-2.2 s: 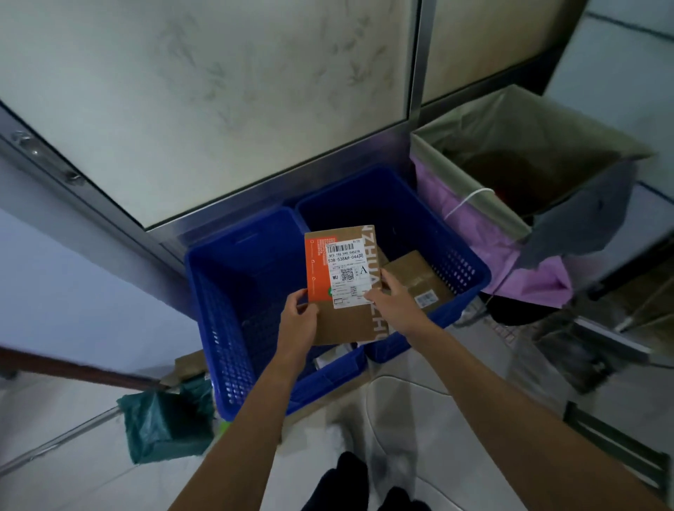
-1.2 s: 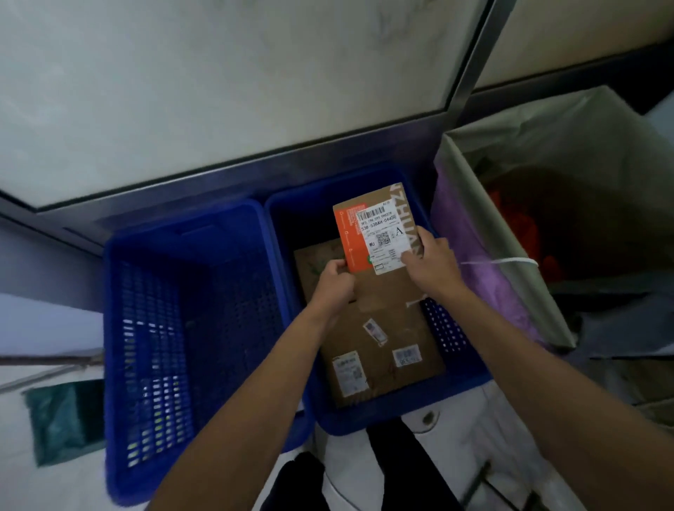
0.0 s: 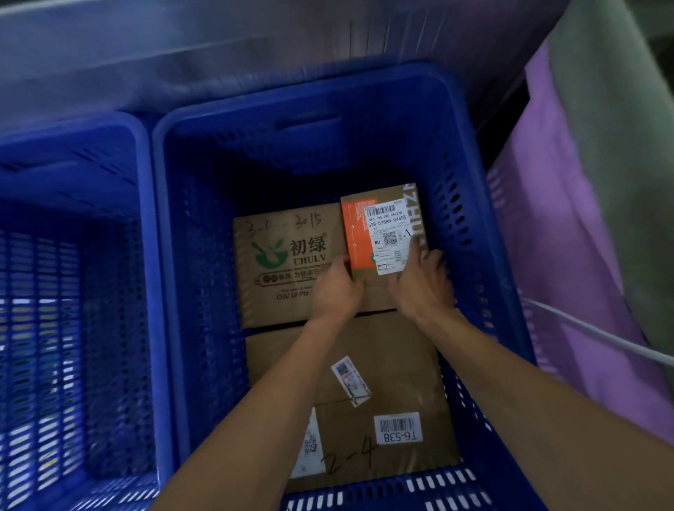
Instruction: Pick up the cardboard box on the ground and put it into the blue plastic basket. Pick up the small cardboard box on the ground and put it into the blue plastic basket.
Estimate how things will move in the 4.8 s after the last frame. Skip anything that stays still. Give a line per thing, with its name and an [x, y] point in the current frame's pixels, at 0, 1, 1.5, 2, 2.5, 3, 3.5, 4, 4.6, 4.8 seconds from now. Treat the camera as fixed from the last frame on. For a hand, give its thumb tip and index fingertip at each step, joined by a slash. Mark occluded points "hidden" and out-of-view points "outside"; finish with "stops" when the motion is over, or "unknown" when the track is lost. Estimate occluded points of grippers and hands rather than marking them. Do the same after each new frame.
left hand: [362, 275]/[351, 259] [374, 274]/[364, 259] [186, 427]/[211, 336] unknown
right hand: [393, 271]/[419, 234] [415, 352]/[416, 302] [387, 484]/[410, 384] outside unknown

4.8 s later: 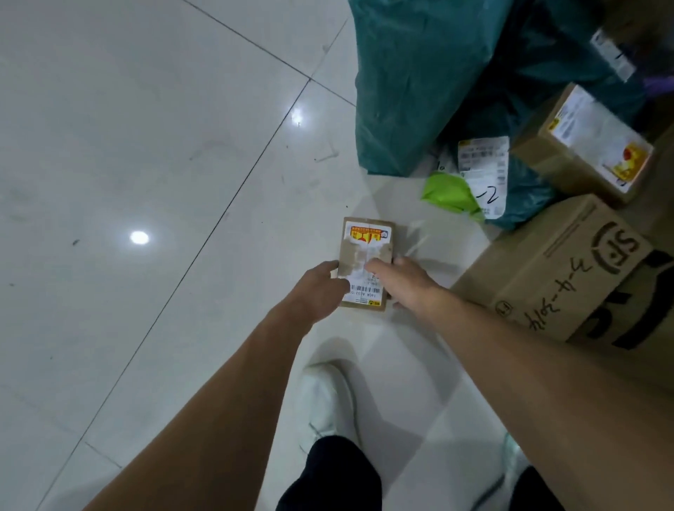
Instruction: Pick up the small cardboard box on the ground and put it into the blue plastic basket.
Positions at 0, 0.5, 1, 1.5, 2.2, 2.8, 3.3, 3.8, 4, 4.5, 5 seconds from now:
small taped box with white and yellow label: [365, 263] [393, 254] hidden hidden hidden hidden hidden hidden hidden outside outside
left hand: [343, 288]/[339, 266] [365, 289]/[373, 249] unknown
right hand: [365, 264]/[368, 271] [409, 242]/[405, 268] unknown

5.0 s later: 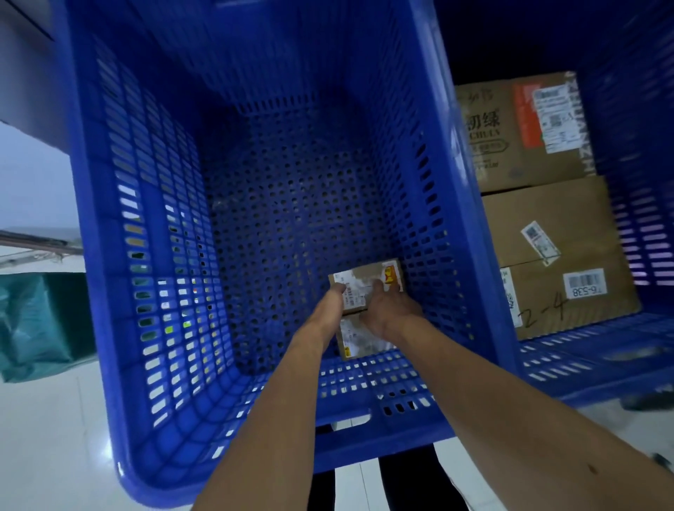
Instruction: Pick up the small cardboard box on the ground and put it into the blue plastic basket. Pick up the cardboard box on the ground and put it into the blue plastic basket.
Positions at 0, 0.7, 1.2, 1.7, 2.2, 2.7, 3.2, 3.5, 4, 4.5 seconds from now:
SF cardboard box marked 2-2: [217, 355] [217, 355] [217, 355] [217, 355] [217, 355] [217, 355] [217, 355] [211, 348] [205, 357] [114, 416]
left hand: [341, 282]/[338, 291] [305, 294]/[296, 294] [307, 507]/[290, 393] unknown
right hand: [366, 310]/[379, 275] [356, 342]/[381, 296] outside/[451, 440] outside outside outside/[59, 507] [176, 413]/[196, 385] [211, 378]/[235, 360] [202, 376]/[218, 371] [107, 439]/[142, 426]

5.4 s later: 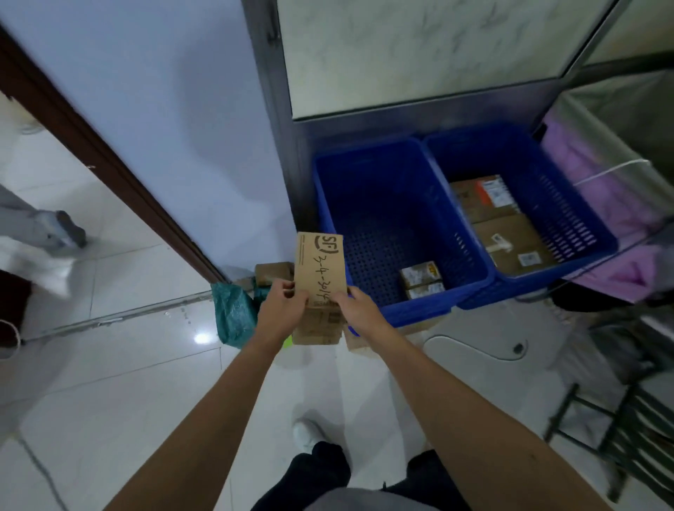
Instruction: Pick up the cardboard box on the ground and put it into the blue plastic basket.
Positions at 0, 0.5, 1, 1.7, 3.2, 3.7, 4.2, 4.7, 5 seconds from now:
SF cardboard box marked 2-2: [319, 284] [457, 240] [546, 221] [545, 171] [529, 184] [523, 235] [515, 257] [504, 259] [509, 253]
left hand: [306, 289]/[299, 287] [461, 240]/[440, 240] [575, 224]/[542, 236] [557, 160]/[539, 176] [525, 173]/[505, 173] [526, 222]/[504, 232] [521, 245]/[492, 254] [519, 248]/[495, 260] [526, 247]/[511, 256]
right hand: [328, 289]/[331, 289] [492, 254]/[489, 239] [584, 239]/[583, 216] [592, 181]/[593, 177] [578, 159]/[560, 170] [555, 215]/[546, 220] [547, 235]/[539, 239] [534, 240]/[533, 240] [548, 234]/[539, 236]

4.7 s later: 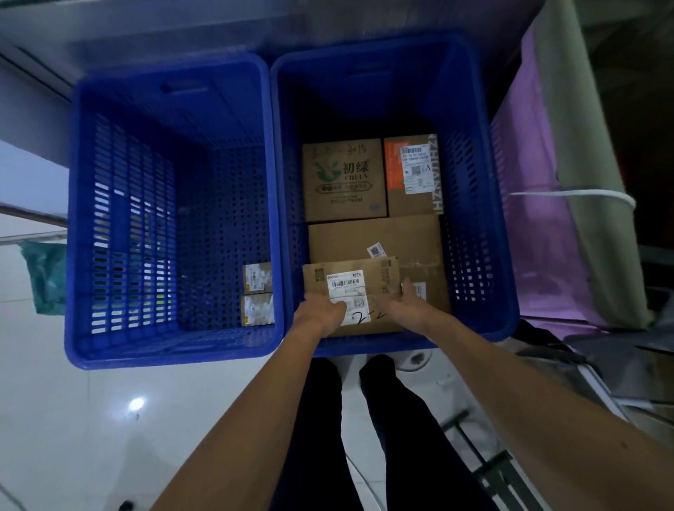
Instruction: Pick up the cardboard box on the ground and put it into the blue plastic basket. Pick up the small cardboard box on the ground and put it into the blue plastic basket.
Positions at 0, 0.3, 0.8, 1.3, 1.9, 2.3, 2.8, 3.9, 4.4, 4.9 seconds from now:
small box with white, red and yellow label: [146, 278] [146, 278] [146, 278] [146, 278] [146, 278] [146, 278] [146, 278] [150, 272] [141, 269] [65, 254]
left hand: [345, 303]/[325, 302] [351, 305]/[341, 306] [347, 275]/[317, 267] [165, 296]/[139, 308] outside outside outside [135, 285]/[139, 284] [128, 282]/[137, 280] [56, 267]/[63, 266]
right hand: [367, 297]/[398, 280] [376, 302]/[369, 297] [389, 286]/[389, 298] [243, 283]/[266, 298] outside outside outside [158, 280]/[176, 279] [153, 273]/[170, 274] [71, 262]/[101, 266]

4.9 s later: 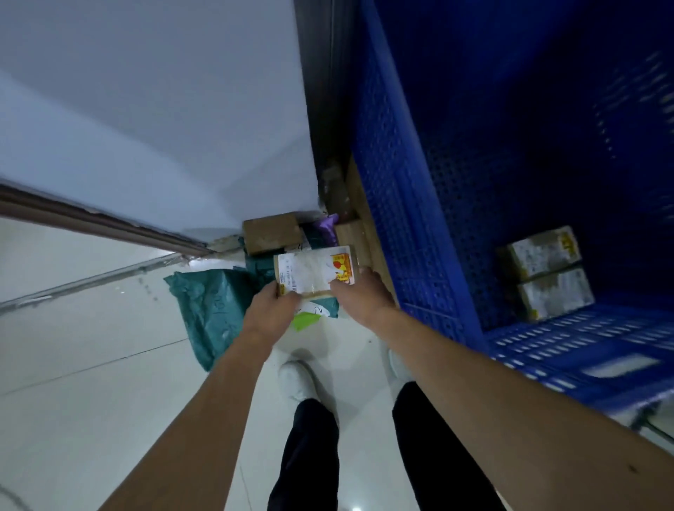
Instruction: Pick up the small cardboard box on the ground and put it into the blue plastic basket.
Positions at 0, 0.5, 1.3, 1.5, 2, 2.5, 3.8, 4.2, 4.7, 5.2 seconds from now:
small box with white, red and yellow label: [315, 271] [352, 308] hidden hidden outside outside [581, 282] [587, 293] [612, 285] outside
left hand: [298, 293]/[298, 292] [290, 370]/[293, 335] unknown
right hand: [330, 281]/[348, 280] [404, 329]/[402, 295] unknown

